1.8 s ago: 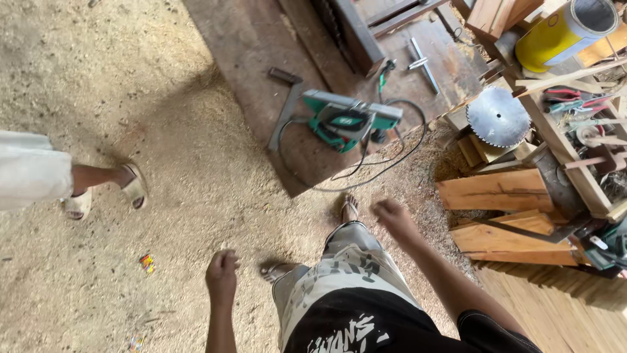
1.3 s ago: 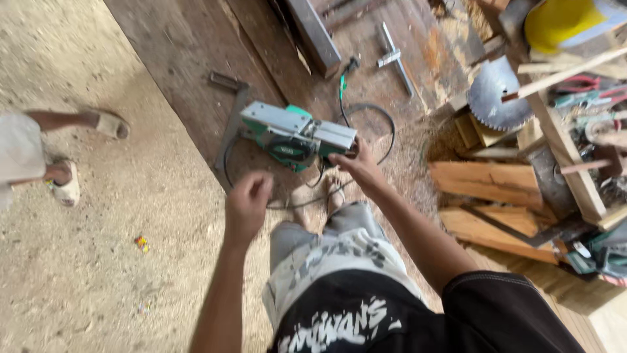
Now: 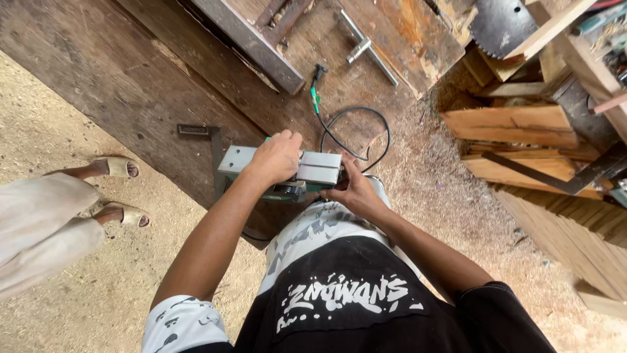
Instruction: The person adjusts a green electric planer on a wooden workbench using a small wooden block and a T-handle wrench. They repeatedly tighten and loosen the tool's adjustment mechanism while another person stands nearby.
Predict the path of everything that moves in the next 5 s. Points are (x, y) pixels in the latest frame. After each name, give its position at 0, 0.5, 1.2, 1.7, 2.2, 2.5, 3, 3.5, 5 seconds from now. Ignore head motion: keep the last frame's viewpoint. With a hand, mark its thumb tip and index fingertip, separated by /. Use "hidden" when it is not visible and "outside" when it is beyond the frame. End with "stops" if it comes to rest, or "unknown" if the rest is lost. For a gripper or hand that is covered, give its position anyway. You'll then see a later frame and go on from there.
green electric planer: (281, 171) (284, 172) (283, 170) (282, 168) (282, 170) (276, 171) (272, 171) (267, 171) (286, 157)
left hand: (299, 154)/(295, 148) (295, 148)/(289, 147) (288, 174)/(288, 172) (294, 170)/(284, 173) (294, 172)/(288, 170) (295, 205)/(284, 185) (292, 206)/(278, 188) (291, 206)/(276, 189) (325, 175)/(313, 163)
right hand: (322, 195)/(331, 160) (322, 194)/(332, 158) (322, 194)/(331, 163) (321, 192)/(330, 160) (322, 194)/(329, 164) (334, 182)/(341, 149) (309, 171)/(316, 152) (290, 181)/(293, 149) (456, 191)/(456, 191)

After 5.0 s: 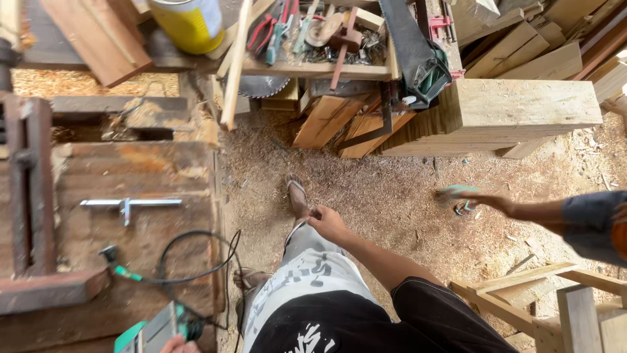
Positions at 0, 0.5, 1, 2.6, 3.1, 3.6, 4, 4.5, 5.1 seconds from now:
green electric planer: (157, 333) (156, 346) outside stops
small wooden block: (367, 20) (367, 20) (364, 18) (322, 239) (268, 239) (137, 307) (149, 319) (155, 324) (159, 326)
green-handled screwdriver: (275, 41) (275, 41) (275, 41) hidden hidden (325, 160) (282, 235) (231, 276) (201, 298)
right hand: (308, 219)/(312, 217) (368, 55)/(371, 49) (370, 32)/(373, 16) unknown

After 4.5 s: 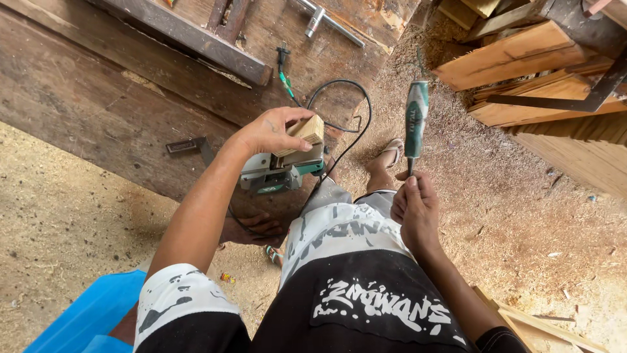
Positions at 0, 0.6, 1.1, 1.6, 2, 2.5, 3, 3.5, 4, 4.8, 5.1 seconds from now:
small wooden block: (305, 133) (309, 136) (308, 139) (257, 113) (275, 182) (324, 72) (323, 62) stops
green-handled screwdriver: (414, 129) (366, 134) (378, 132) (462, 117) (385, 61) outside stops
left hand: (307, 151)/(314, 117) (308, 155)/(314, 121) (305, 153)/(311, 125) (264, 138)/(265, 113) (290, 188)/(275, 165) (335, 51)/(300, 58) (278, 154)/(266, 148) (299, 178)/(267, 172) (293, 178)/(272, 172) (293, 179)/(273, 172) (295, 180)/(278, 172)
right hand: (412, 179)/(399, 180) (365, 184)/(355, 188) (372, 174)/(364, 170) (443, 167)/(433, 172) (393, 105)/(393, 110) (375, 32)/(375, 25) (392, 19)/(393, 16) (345, 110)/(345, 108) (318, 133)/(318, 129) (296, 137)/(296, 131) (293, 136)/(293, 127)

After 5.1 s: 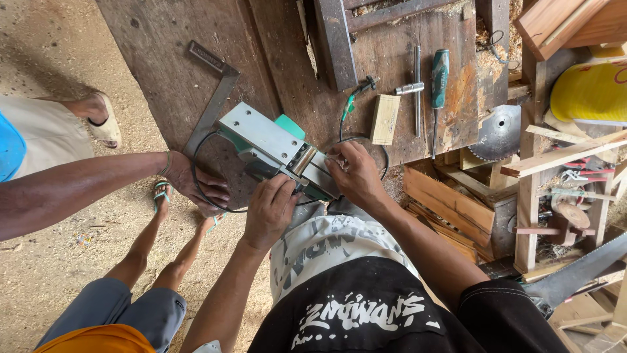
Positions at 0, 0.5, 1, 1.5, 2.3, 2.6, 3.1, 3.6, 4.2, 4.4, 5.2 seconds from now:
left hand: (297, 195)/(293, 181) (299, 197)/(285, 177) (293, 201)/(282, 176) (292, 201)/(282, 176) (291, 203)/(282, 176) (282, 193)/(280, 169) (286, 157)/(290, 151) (296, 201)/(290, 178) (295, 197)/(292, 181) (297, 197)/(292, 180) (298, 182)/(290, 164)
right hand: (328, 162)/(333, 153) (305, 175)/(321, 142) (292, 173)/(307, 138) (295, 172)/(311, 132) (294, 173)/(308, 137) (307, 162)/(313, 133) (320, 157)/(318, 137) (294, 176)/(311, 141) (296, 174)/(312, 141) (297, 175)/(314, 144) (407, 129)/(418, 122)

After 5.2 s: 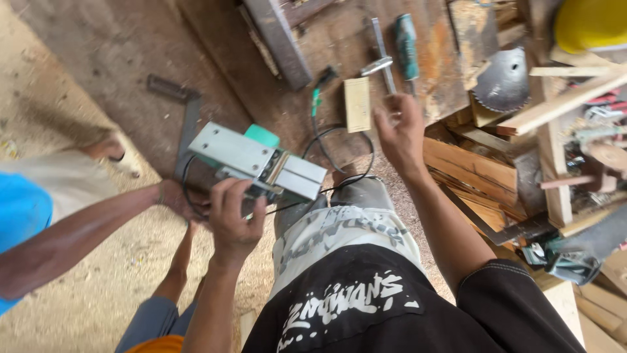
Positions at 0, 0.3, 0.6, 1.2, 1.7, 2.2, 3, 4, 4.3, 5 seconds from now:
small wooden block: (358, 104) (358, 104) (353, 98) (342, 172) (315, 182) (310, 181) (310, 179) (300, 143) (350, 121) (355, 87)
green-handled screwdriver: (409, 56) (409, 56) (419, 55) (411, 184) (371, 225) (375, 238) (378, 234) (386, 197) (420, 117) (410, 68)
left hand: (265, 194)/(253, 179) (345, 149)/(336, 137) (359, 126)/(371, 107) (334, 191)/(347, 157) (312, 199)/(324, 173) (304, 199)/(319, 174) (303, 197)/(318, 172) (315, 147)/(308, 131) (368, 109)/(342, 94) (267, 202)/(249, 186)
right hand: (375, 113)/(386, 103) (417, 97)/(435, 87) (423, 95)/(427, 97) (391, 210)/(390, 214) (350, 248)/(346, 249) (347, 258)/(341, 257) (353, 254)/(345, 255) (369, 220)/(365, 221) (409, 148)/(411, 152) (395, 132)/(397, 131)

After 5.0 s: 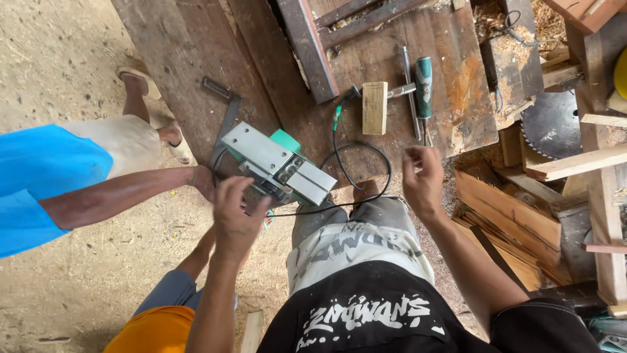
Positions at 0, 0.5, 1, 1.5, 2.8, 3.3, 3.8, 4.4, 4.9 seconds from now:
left hand: (266, 196)/(253, 178) (282, 202)/(273, 183) (275, 200)/(272, 189) (278, 202)/(267, 185) (275, 201)/(272, 190) (272, 193)/(263, 177) (293, 204)/(276, 184) (286, 194)/(276, 183) (280, 196)/(278, 181)
right hand: (406, 155)/(408, 155) (334, 160)/(336, 156) (302, 171)/(306, 160) (295, 168)/(299, 158) (305, 162)/(304, 155) (311, 162)/(306, 156) stops

